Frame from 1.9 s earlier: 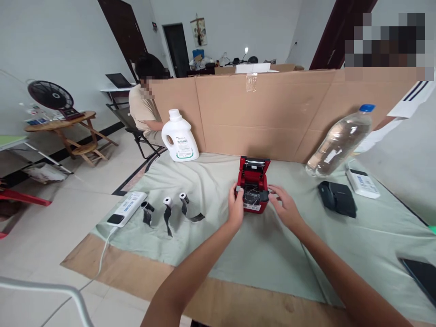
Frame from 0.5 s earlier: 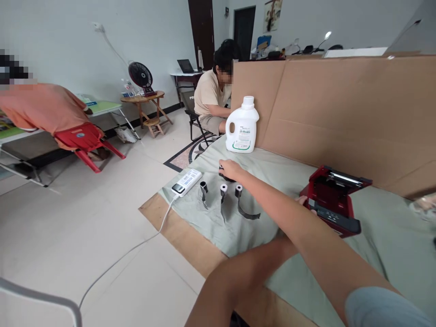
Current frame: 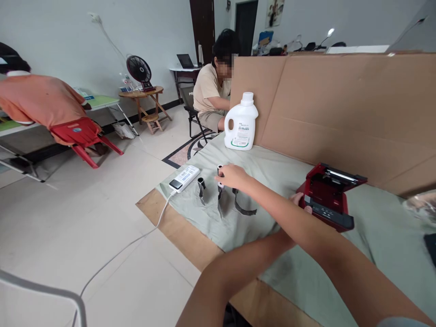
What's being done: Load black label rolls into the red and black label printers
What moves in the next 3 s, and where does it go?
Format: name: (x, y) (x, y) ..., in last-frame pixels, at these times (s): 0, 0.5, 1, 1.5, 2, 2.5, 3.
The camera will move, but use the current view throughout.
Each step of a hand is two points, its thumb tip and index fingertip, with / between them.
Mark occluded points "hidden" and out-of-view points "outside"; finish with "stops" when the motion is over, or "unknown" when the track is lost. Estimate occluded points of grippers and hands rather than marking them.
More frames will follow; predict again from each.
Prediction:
red label printer with black lid: (328, 200) (331, 198) (334, 205) (333, 206) (334, 209) (330, 205) (326, 207)
black label roll: (221, 186) (269, 182) (320, 197) (312, 201) (327, 210) hidden hidden
left hand: (309, 207)/(303, 193) (308, 205)/(305, 197) (319, 222)/(314, 198) (319, 221)/(325, 212) (317, 219)/(325, 220) (314, 215)/(318, 212) (304, 201)/(313, 195)
right hand: (215, 178)/(221, 179) (280, 185)/(278, 180) (331, 199)/(323, 192) (327, 203)/(319, 200) (363, 190)/(353, 190) (346, 210)/(356, 190) (344, 210)/(351, 193)

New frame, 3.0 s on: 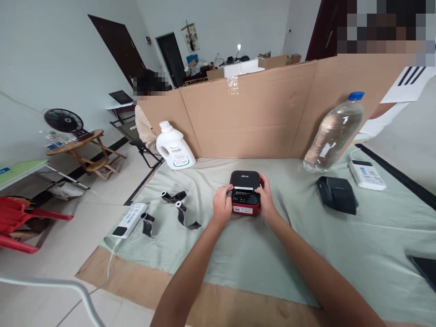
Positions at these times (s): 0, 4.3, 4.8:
red label printer with black lid: (245, 192) (179, 177) (175, 179)
small black label printer: (337, 194) (331, 188) (255, 186)
left hand: (229, 195)/(234, 186) (187, 182)/(165, 168) (267, 277)/(275, 251)
right hand: (257, 189)/(260, 173) (310, 192)/(346, 179) (242, 193)/(260, 173)

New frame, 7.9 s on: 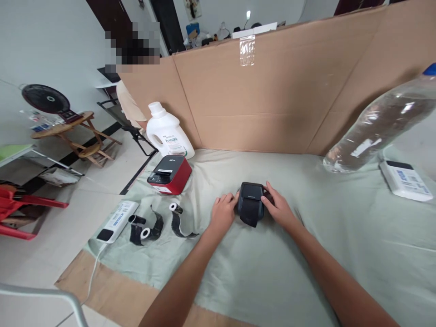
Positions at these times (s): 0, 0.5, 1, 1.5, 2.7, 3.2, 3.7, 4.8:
black label roll: hidden hidden hidden hidden (254, 189) (202, 185) (144, 210) (166, 209)
left hand: (231, 205)/(239, 194) (231, 205)/(239, 194) (231, 206)/(240, 194) (236, 201)/(240, 192) (241, 204)/(240, 192) (241, 203)/(238, 191) unknown
right hand: (262, 196)/(264, 181) (263, 201)/(264, 181) (262, 201)/(264, 181) (261, 200)/(262, 181) (257, 191)/(257, 187) (197, 191)/(203, 181) (141, 214)/(147, 205) unknown

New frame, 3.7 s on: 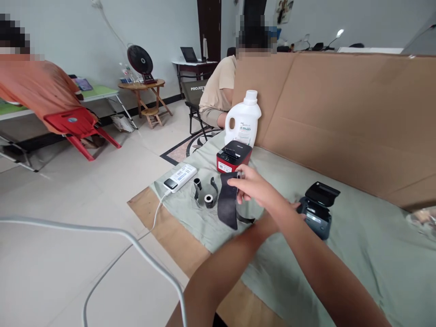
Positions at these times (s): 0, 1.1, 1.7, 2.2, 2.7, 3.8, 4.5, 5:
small black label printer: hidden (315, 215) (317, 204) (312, 205) (322, 217) (318, 222) (318, 222) (369, 233)
black label roll: (233, 191) (233, 191) (233, 191) (264, 180) (319, 208) (315, 235) (313, 233) hidden
black label roll: (231, 180) (225, 187) stops

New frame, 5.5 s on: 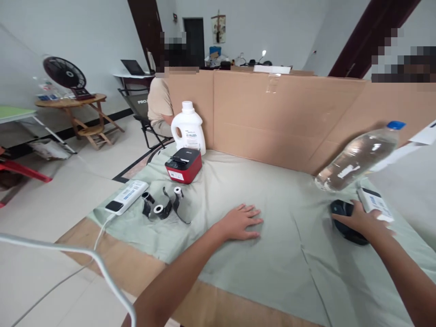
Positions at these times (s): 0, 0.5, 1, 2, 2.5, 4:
red label printer with black lid: (184, 164) (185, 165) (205, 160) (258, 198) (259, 198) (260, 194)
left hand: (260, 237)/(264, 224) (164, 158)/(166, 157) (193, 162)/(193, 155) (249, 207)/(243, 192) (249, 211)/(245, 196) (247, 207)/(247, 198)
right hand: (329, 206)/(348, 198) (186, 179)/(195, 163) (203, 175)/(221, 156) (258, 216)/(278, 195) (259, 219)/(277, 200) (259, 193)/(259, 193)

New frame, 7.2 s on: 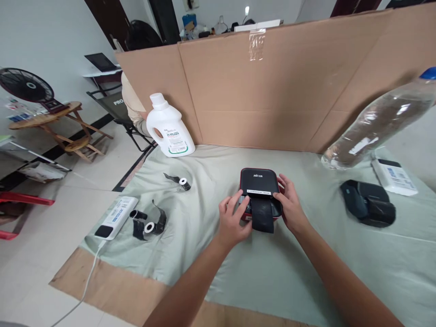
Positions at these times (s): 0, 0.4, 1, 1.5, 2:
left hand: (251, 217)/(249, 197) (244, 210)/(247, 193) (240, 208)/(239, 190) (242, 192)/(245, 183) (177, 189)/(189, 181)
right hand: (272, 192)/(278, 175) (273, 192)/(275, 178) (273, 193)/(271, 181) (272, 194)/(272, 182) (280, 195)/(274, 185)

